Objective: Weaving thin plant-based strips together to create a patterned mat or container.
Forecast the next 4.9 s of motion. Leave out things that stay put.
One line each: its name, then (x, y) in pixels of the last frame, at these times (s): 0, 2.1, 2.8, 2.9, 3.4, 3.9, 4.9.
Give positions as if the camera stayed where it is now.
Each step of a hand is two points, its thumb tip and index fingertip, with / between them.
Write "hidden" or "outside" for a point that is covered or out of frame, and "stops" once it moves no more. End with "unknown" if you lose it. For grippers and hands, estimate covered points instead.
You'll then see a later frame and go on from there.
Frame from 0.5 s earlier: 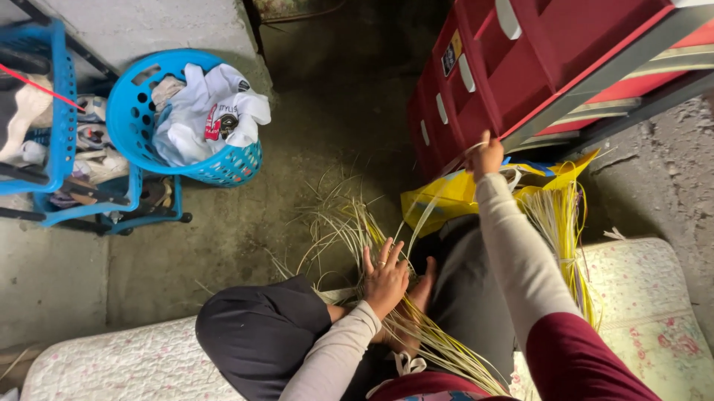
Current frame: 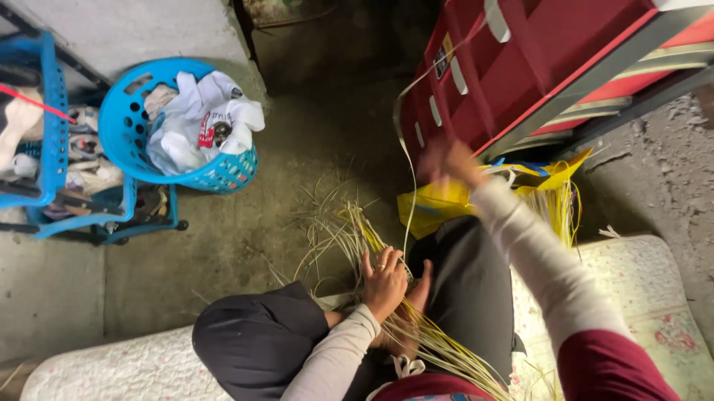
long pale plant strip: (411, 167) hidden (306, 245) (296, 249) (352, 251) (408, 254) (255, 276)
left hand: (405, 273)/(402, 270) (402, 252)/(405, 247) (402, 265)/(403, 238) (401, 265)/(398, 253) (396, 263)/(391, 263) (404, 250)/(408, 244) (401, 255)/(396, 261)
right hand: (425, 158)/(424, 172) (403, 258)/(407, 255) (362, 277)/(355, 266) (385, 251)/(383, 239) (412, 268)/(399, 263) (421, 237)/(415, 237) (401, 248)/(402, 248)

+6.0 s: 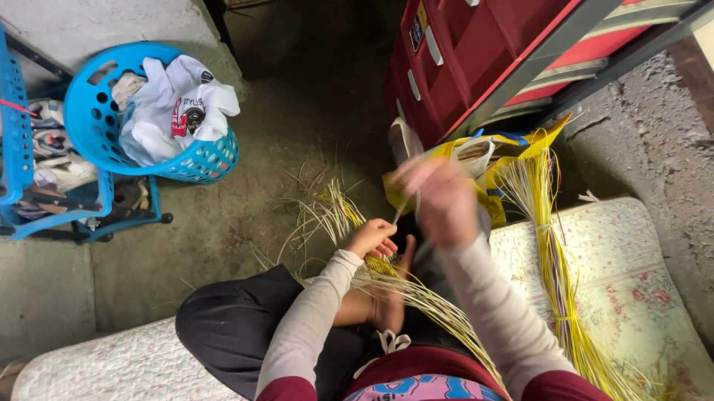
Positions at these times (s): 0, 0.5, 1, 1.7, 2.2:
long pale plant strip: (398, 214) (373, 238) (357, 244) stops
left hand: (399, 211)/(393, 220) (366, 245)/(367, 240) (338, 253)/(337, 259) (321, 258)/(324, 261) (324, 260)/(324, 263)
right hand: (418, 181)/(418, 180) (381, 219)/(385, 218) (376, 229)/(378, 227) (385, 243)/(385, 238) (389, 244)/(387, 240)

